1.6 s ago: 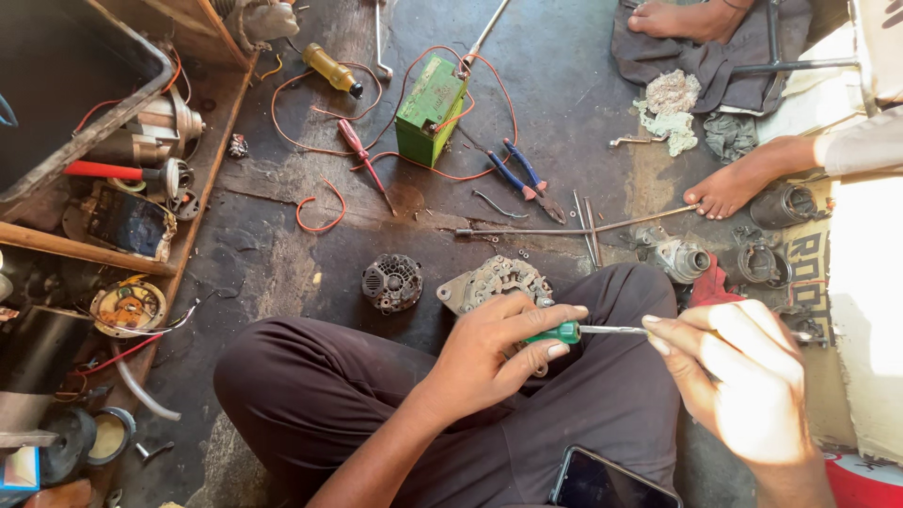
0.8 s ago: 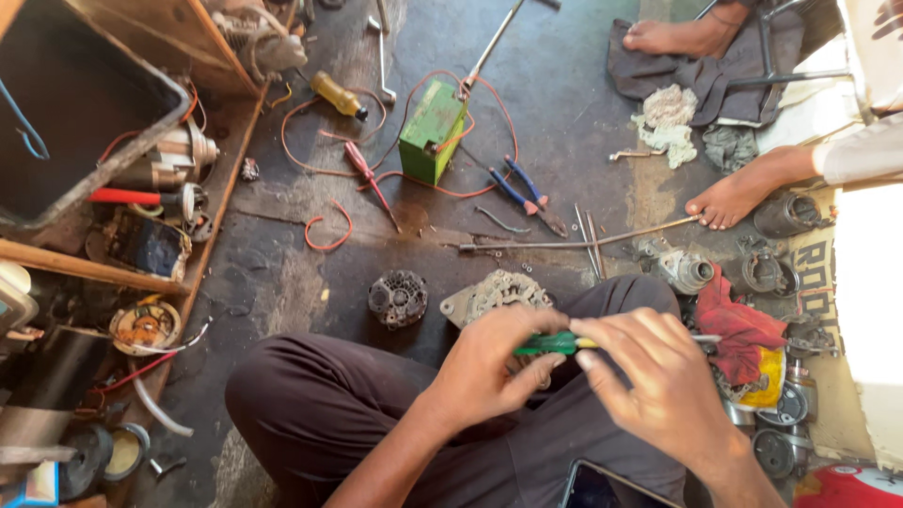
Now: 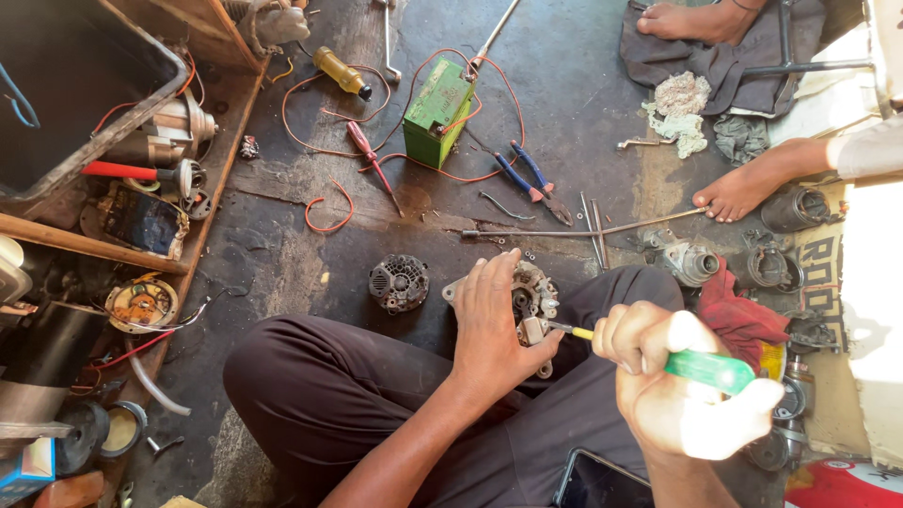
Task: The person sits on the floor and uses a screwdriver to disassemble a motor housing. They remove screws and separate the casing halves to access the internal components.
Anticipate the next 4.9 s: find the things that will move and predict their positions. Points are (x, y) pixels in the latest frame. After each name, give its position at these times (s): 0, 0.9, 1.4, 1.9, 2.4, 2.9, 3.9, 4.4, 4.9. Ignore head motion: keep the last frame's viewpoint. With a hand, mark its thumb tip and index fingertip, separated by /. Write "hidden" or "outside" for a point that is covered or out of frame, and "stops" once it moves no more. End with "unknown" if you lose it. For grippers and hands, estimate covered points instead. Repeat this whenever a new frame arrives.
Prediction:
green screwdriver handle: (708, 371) hidden hidden hidden hidden (650, 358) (644, 345) (632, 355) (649, 329)
silver alternator housing: (521, 308) (519, 309) (518, 310) (521, 309) (521, 311) (521, 310) (504, 292) stops
left hand: (556, 334)/(512, 252) (548, 329)/(514, 259) (554, 323)/(509, 260) (550, 326)/(507, 264) (551, 324)/(509, 263) (550, 333)/(511, 259) (561, 340)/(560, 322) (556, 339)/(550, 309) (550, 335)/(541, 315)
right hand: (805, 405)/(660, 371) (707, 356)/(680, 363) (700, 348)/(678, 348) (678, 372)/(662, 373) (690, 383)/(668, 391) (680, 346)/(616, 360) (598, 375)/(582, 352) (568, 340)/(568, 322) (566, 335)/(568, 326)

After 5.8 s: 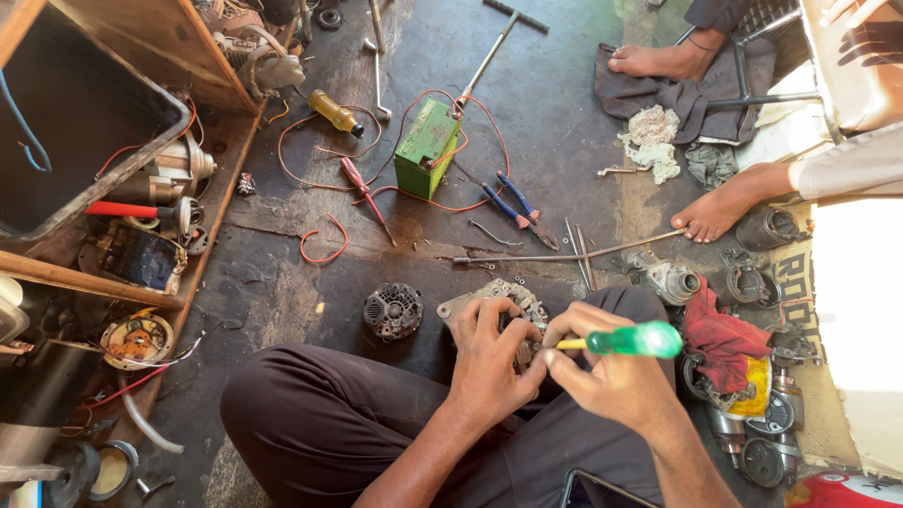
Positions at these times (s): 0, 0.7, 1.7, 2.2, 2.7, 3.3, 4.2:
green screwdriver handle: (635, 340) (659, 355) (642, 303) (695, 340) (632, 356) hidden hidden
screwdriver shaft with yellow sleeve: (569, 344) (575, 349) (580, 328) (583, 345) (560, 352) (541, 362) (527, 357)
left hand: (542, 356)/(533, 336) (540, 358)/(534, 337) (544, 354)/(537, 339) (455, 282)/(450, 273) (492, 310)/(490, 289) (526, 374)/(517, 304) (528, 351)/(503, 277)
right hand: (550, 351)/(552, 343) (561, 351)/(565, 334) (563, 339)/(563, 330) (583, 342)/(573, 337) (542, 350)/(541, 343) (650, 377)/(618, 377) (620, 364)/(605, 392)

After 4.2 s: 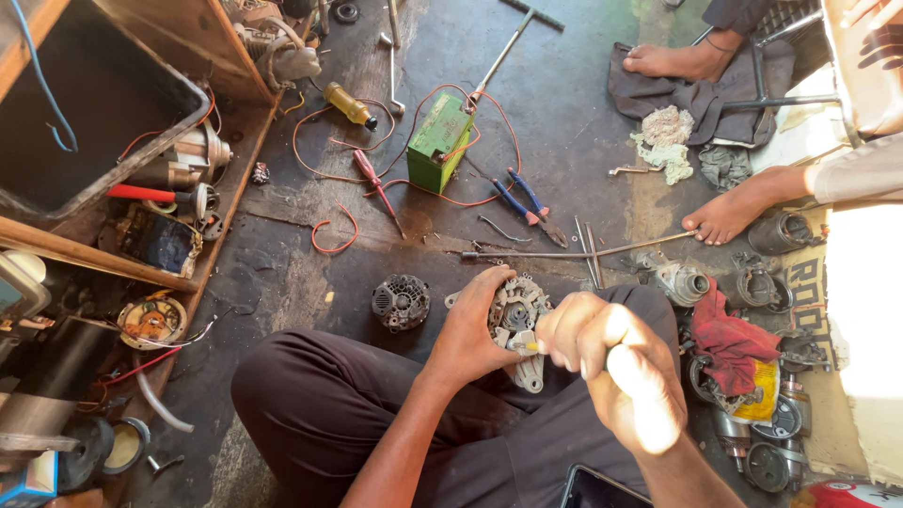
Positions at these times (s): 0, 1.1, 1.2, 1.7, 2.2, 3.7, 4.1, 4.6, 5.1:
green screwdriver handle: hidden (610, 346) (602, 353) (606, 344) (613, 347) (641, 323) (651, 357) (650, 354) (640, 340)
screwdriver shaft with yellow sleeve: (532, 347) hidden hidden (551, 345) (555, 345) (569, 337) (575, 351) (574, 348) (562, 344)
left hand: (533, 345)/(510, 271) (537, 360)/(538, 342) (538, 358)/(528, 339) (519, 358)/(510, 338) stops
right hand: (625, 356)/(609, 384) (674, 343)/(585, 361) (576, 380)/(558, 370) (545, 352)/(552, 339) (534, 349)/(540, 339) (548, 345)/(550, 335) (543, 342)/(549, 335) (545, 342)/(552, 328) (549, 349)/(549, 341)

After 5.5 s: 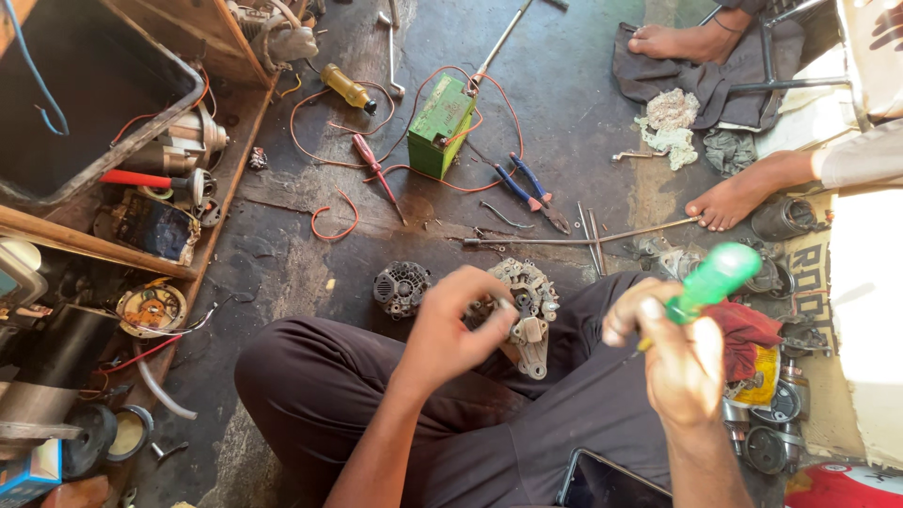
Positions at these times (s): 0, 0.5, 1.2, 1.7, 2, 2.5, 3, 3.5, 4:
green screwdriver handle: (714, 281) (532, 333) (523, 324) (573, 310) (587, 316) (593, 295) (593, 295) (588, 290) (589, 285)
screwdriver shaft with yellow sleeve: (643, 346) (574, 355) (572, 353) (600, 352) (593, 361) (594, 363) (595, 369) (595, 363) (593, 360)
small gray brush holder: (529, 330) hidden hidden (555, 325) (556, 333) (564, 338) (563, 340) (565, 335) (568, 332)
left hand: (505, 311)/(500, 300) (484, 314)/(489, 279) (508, 345)/(503, 268) (519, 344)/(511, 269) (549, 369)/(553, 309) (554, 369)/(557, 317) (552, 368)/(562, 319) (553, 366)/(559, 315) (548, 361)/(557, 315)
right hand: (640, 307)/(622, 317) (521, 354)/(537, 310) (524, 346)/(539, 317) (558, 349)/(567, 307) (563, 356)/(568, 320) (604, 331)/(576, 316) (588, 338)/(575, 315) (596, 333)/(573, 314) (600, 332)/(576, 308)

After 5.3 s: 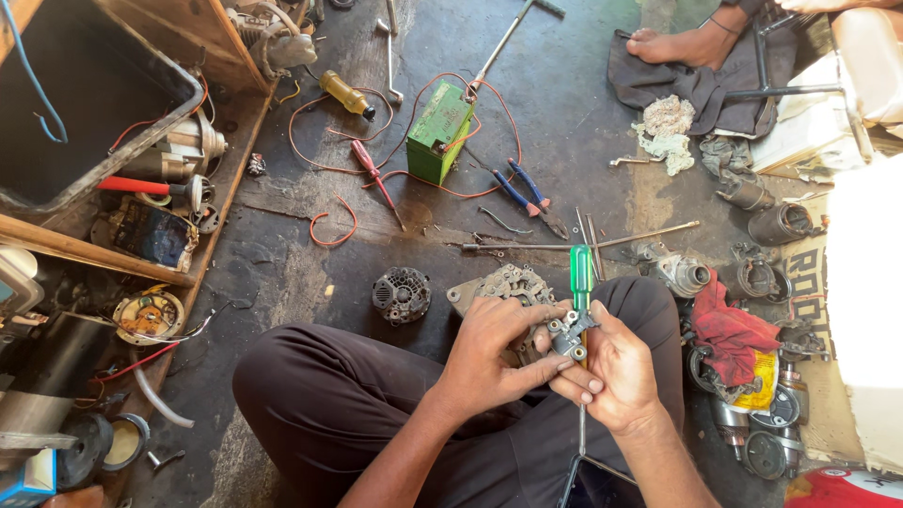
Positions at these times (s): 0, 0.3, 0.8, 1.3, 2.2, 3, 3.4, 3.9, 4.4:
green screwdriver handle: (581, 278) (590, 277) (603, 278) (592, 288) (588, 311) (591, 291) (588, 281) (561, 261) hidden
screwdriver shaft with yellow sleeve: (583, 399) (587, 396) (589, 398) (587, 384) (593, 384) (614, 335) (623, 315) (618, 282) hidden
small gray brush holder: (569, 334) (573, 338) (576, 343) (564, 342) (544, 333) (436, 237) (422, 263) (427, 258) (435, 255)
left hand: (564, 368)/(563, 306) (560, 366)/(566, 309) (562, 370)/(565, 313) (557, 359)/(552, 313) (544, 352)/(543, 307) (443, 239)/(420, 230) (428, 255)/(411, 239) (450, 265)/(419, 235) (449, 260)/(436, 232)
right hand: (602, 304)/(562, 310) (612, 314)/(568, 312) (603, 327)/(579, 320) (587, 326)/(564, 318) (569, 364)/(559, 323) (591, 316)/(589, 295) (590, 303)/(593, 284) (560, 267)/(563, 246) (517, 278)/(508, 262)

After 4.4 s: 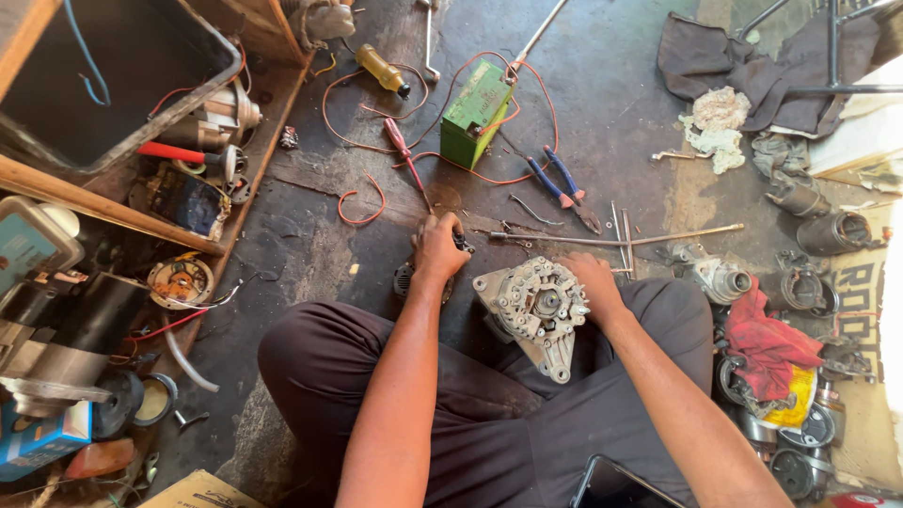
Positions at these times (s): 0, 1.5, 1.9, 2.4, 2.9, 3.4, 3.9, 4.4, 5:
green screwdriver handle: hidden hidden hidden hidden hidden hidden (588, 210) (551, 285) (552, 296)
screwdriver shaft with yellow sleeve: hidden hidden hidden hidden hidden hidden hidden (617, 293) (690, 339)
small gray brush holder: (460, 241) (546, 258) (519, 222) (453, 230) (449, 229) (445, 235) stops
left hand: (474, 248)/(464, 218) (550, 281)/(552, 248) (529, 244)/(525, 209) (459, 229)/(450, 213) (454, 225)/(445, 208) (539, 267)/(531, 219) (534, 263)/(532, 216) (564, 294)/(570, 265) (561, 318)/(580, 290)
right hand: (543, 271)/(535, 254) (537, 285)/(534, 264) (541, 278)/(532, 254) (542, 276)/(530, 248) (542, 274)/(532, 245) (542, 276)/(534, 246) (596, 229)/(598, 202) (602, 303)/(599, 279) (830, 323)/(788, 324)

